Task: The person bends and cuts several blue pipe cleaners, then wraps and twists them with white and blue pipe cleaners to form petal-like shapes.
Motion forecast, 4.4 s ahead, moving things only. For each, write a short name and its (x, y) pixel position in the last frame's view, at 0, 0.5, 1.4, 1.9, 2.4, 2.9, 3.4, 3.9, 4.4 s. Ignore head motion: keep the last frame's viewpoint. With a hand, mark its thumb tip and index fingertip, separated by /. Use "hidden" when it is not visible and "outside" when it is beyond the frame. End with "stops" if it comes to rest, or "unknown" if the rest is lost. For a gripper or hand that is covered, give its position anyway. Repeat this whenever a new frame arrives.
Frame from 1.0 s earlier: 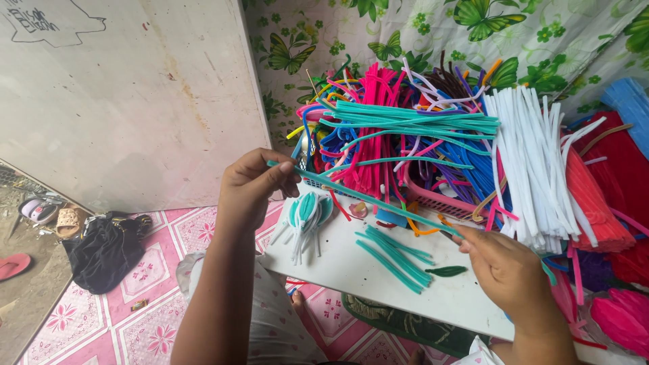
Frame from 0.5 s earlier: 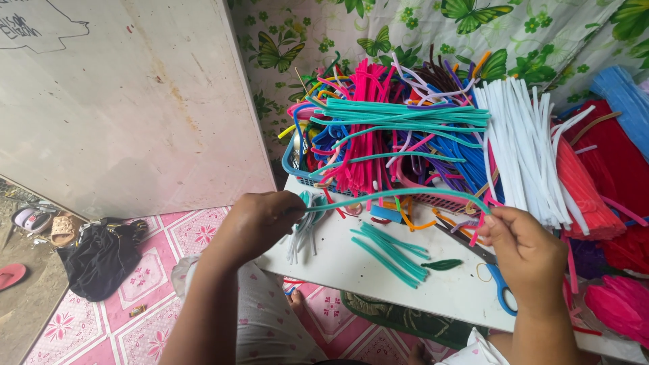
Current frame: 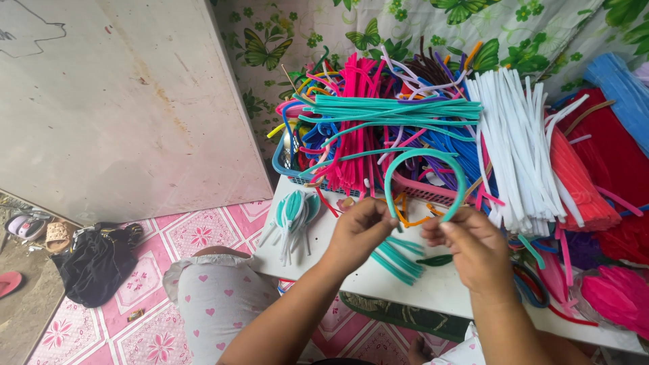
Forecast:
long teal pipe cleaner: (426, 153) (415, 173) (366, 227) (362, 241) (384, 228) (366, 223) (370, 235) (388, 251) (395, 259)
short teal pipe cleaner piece: hidden hidden hidden hidden hidden hidden (402, 245) (411, 251) (402, 262)
left hand: (396, 221)/(391, 220) (413, 229)/(407, 232) (374, 250)/(383, 242) (330, 214)/(339, 207) (373, 223)/(382, 212) (369, 218)/(372, 213) (374, 230)/(377, 228) (393, 247)/(393, 242) (395, 256)/(398, 249)
right hand: (446, 226)/(443, 218) (418, 238)/(418, 234) (400, 272)/(400, 283) (401, 281)/(412, 295) (425, 260)/(428, 276) (401, 267)/(405, 266) (413, 260)/(410, 256) (413, 260)/(412, 246) (408, 265)/(405, 256)

